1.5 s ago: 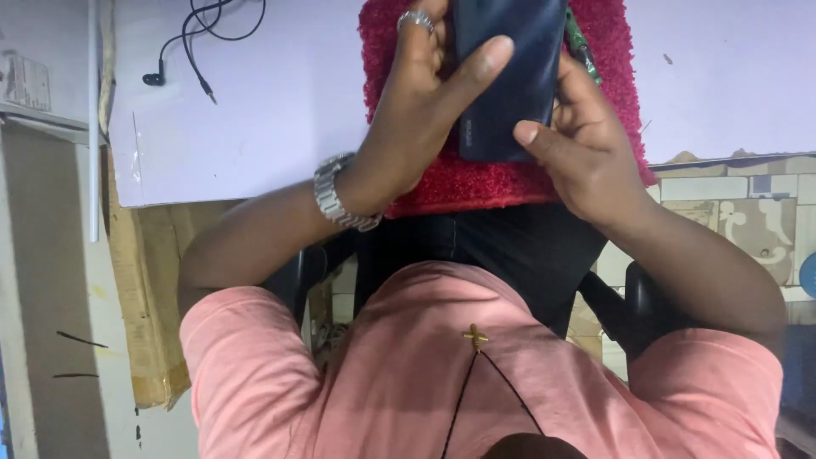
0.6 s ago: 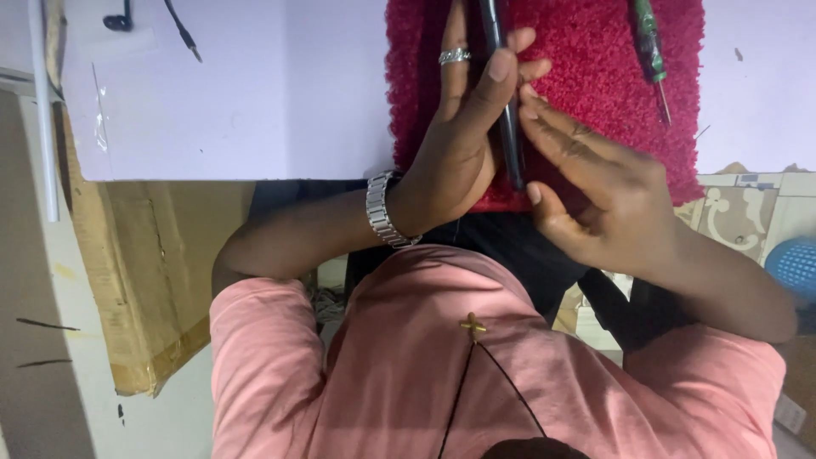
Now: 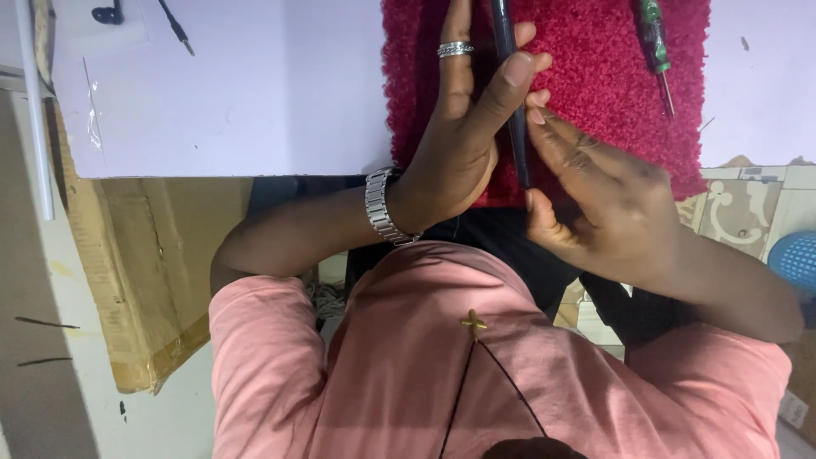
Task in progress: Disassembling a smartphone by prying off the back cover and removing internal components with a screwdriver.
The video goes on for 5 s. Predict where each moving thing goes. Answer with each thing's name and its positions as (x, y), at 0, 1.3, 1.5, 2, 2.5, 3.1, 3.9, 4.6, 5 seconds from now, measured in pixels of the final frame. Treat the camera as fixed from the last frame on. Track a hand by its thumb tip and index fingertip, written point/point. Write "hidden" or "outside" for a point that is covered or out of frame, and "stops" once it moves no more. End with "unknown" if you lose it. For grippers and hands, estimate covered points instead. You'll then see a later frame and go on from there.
black smartphone: (513, 77) (533, 64) (527, 69) (535, 59) (589, 69) (596, 77) (588, 87) (592, 89) (578, 81)
dark phone back cover: (516, 83) (539, 64) (534, 69) (544, 59) (614, 98) (610, 109) (605, 121) (608, 127) (602, 103)
left hand: (518, 71)/outside (568, 188)/outside (561, 186)/outside (569, 176)/outside (523, 179)/outside (530, 186)/(546, 17) (508, 189)/(548, 27) (517, 195)/(554, 23) (509, 166)/(533, 0)
right hand: (529, 188)/(534, 124) (578, 191)/(568, 135) (562, 190)/(564, 134) (562, 183)/(575, 112) (655, 72)/outside (648, 88)/outside (748, 38)/(653, 1) (703, 79)/(658, 10) (675, 47)/outside

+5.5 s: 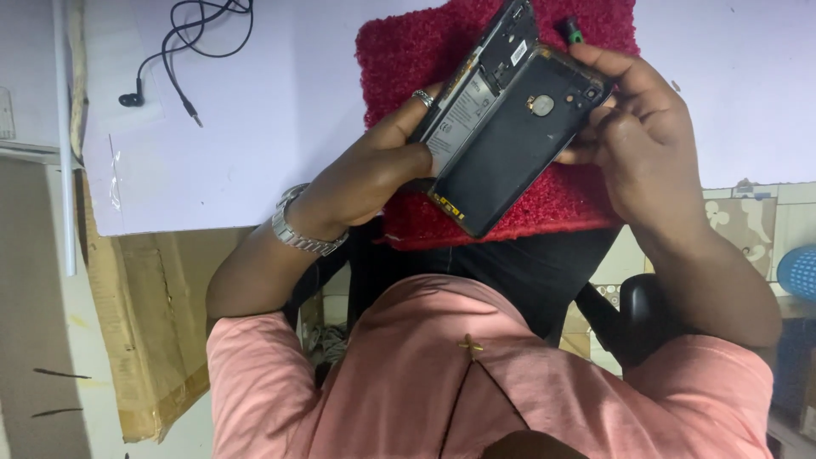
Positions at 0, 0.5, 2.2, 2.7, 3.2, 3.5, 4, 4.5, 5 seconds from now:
black smartphone: (469, 99) (461, 95) (479, 137) (458, 136) (449, 126) (449, 133) (461, 129) stops
dark phone back cover: (519, 140) (541, 136) hidden hidden hidden hidden hidden hidden hidden
green screwdriver: (576, 38) (576, 38) (576, 38) (576, 38) (576, 38) (596, 88) (619, 136) (602, 118) (579, 152)
left hand: (439, 159)/(471, 89) (428, 146)/(450, 93) (464, 141)/(478, 122) (474, 200)/(411, 95) (474, 229)/(441, 117) (433, 213)/(445, 140) (490, 220)/(506, 203) stops
right hand: (600, 112)/(573, 57) (622, 110)/(596, 42) unknown

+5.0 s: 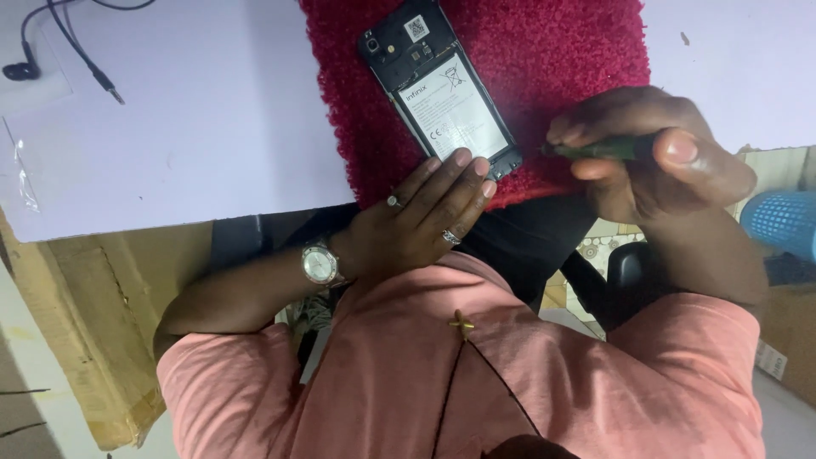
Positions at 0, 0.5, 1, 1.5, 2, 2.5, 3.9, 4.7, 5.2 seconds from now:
green screwdriver: (597, 149) (616, 139) (614, 119) (622, 125) (627, 125) (620, 123) (635, 109) (606, 155) (619, 102)
left hand: (470, 205)/(492, 186) (484, 194)/(497, 195) (481, 219)/(501, 203) (504, 173)/(499, 162) (520, 110)/(560, 81) (523, 110)/(558, 102) (525, 109)/(555, 103) (521, 108)/(562, 95) (518, 107)/(563, 89)
right hand: (585, 165)/(668, 139) (657, 142)/(687, 109) (659, 107)/(701, 74) (645, 113)/(717, 82) (642, 134)/(717, 77) (624, 123)/(715, 76) (637, 106)/(733, 60) (603, 151)/(678, 131) (636, 95)/(731, 40)

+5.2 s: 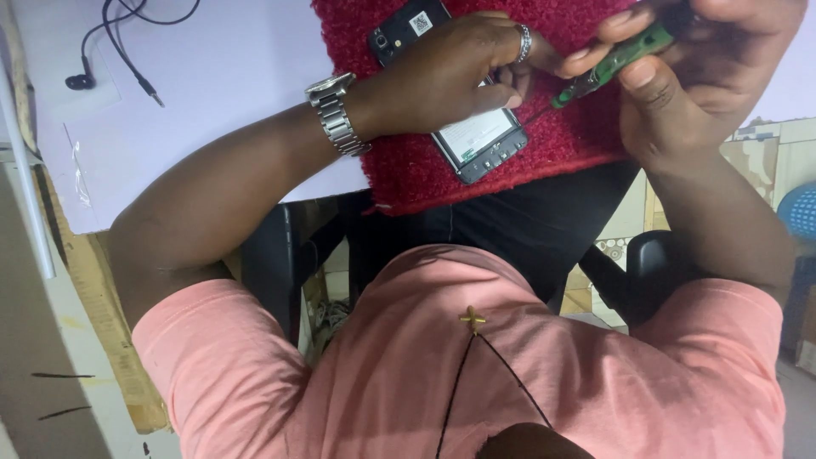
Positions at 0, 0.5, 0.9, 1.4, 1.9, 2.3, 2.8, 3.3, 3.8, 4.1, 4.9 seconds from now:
green screwdriver: (606, 70) (608, 68) (616, 58) (640, 43) (604, 87) (576, 102) (567, 136) (554, 133) (554, 125) (553, 132) (558, 124)
left hand: (520, 92)/(561, 72) (522, 94)/(559, 77) (524, 93)/(558, 75) (536, 94)/(564, 59) (529, 76)/(577, 44) (531, 75)/(575, 48) (526, 80)/(573, 48) (545, 84)/(579, 63) (522, 71)/(574, 47) (550, 72)/(580, 59) (527, 64)/(572, 50)
right hand: (628, 68)/(708, 7) (627, 68)/(703, 9) (641, 56)/outside (691, 37)/outside (616, 94)/(698, 39) (594, 101)/(658, 55) (560, 156)/(626, 120) (592, 162)/(607, 112) (580, 127)/(609, 92) (597, 125)/(594, 102) (574, 131)/(621, 92)

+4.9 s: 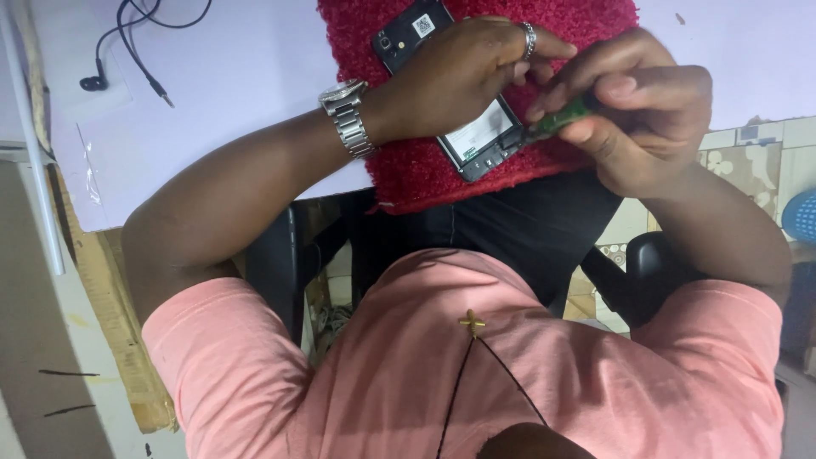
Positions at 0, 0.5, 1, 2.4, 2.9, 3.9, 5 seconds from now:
green screwdriver: (558, 119) (567, 120) (568, 113) (568, 102) (568, 121) (572, 109) (578, 118)
right hand: (574, 126)/(618, 85) (586, 124)/(624, 87) (587, 116)/(635, 79) (547, 128)/(645, 49) (548, 144)/(636, 94) (558, 121)/(649, 66) (592, 122)/(657, 79)

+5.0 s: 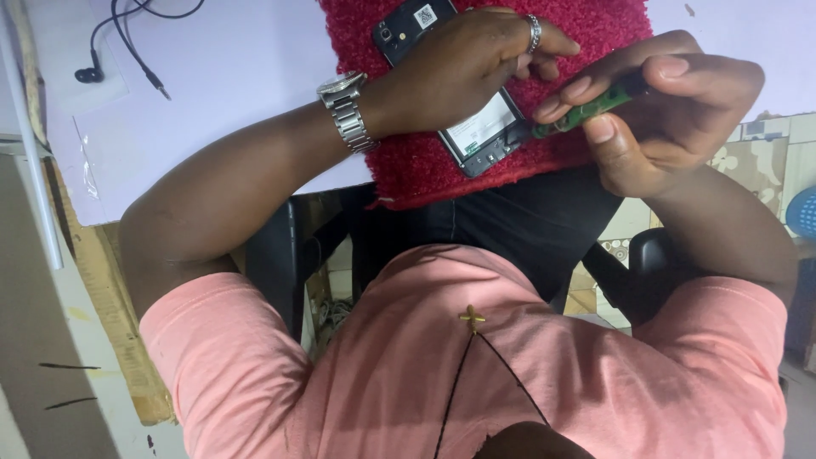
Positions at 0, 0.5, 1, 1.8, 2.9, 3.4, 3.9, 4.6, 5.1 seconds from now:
green screwdriver: (583, 111) (644, 18) (664, 18) (568, 111) (548, 134) (542, 120) (548, 116) (555, 118) (568, 105)
left hand: (527, 56)/(574, 48) (531, 74)/(581, 9) (534, 25)/(568, 21) (525, 33)/(556, 39) (526, 33)/(558, 43) (532, 60)/(557, 44) (537, 45)/(553, 57) (543, 61)/(572, 18) (541, 58)/(574, 12)
right hand: (597, 115)/(667, 71) (676, 29)/outside (732, 27)/outside (581, 115)/(647, 72) (546, 145)/(589, 122) (582, 136)/(582, 96) (551, 130)/(593, 87) (563, 153)/(614, 99) (557, 126)/(635, 65)

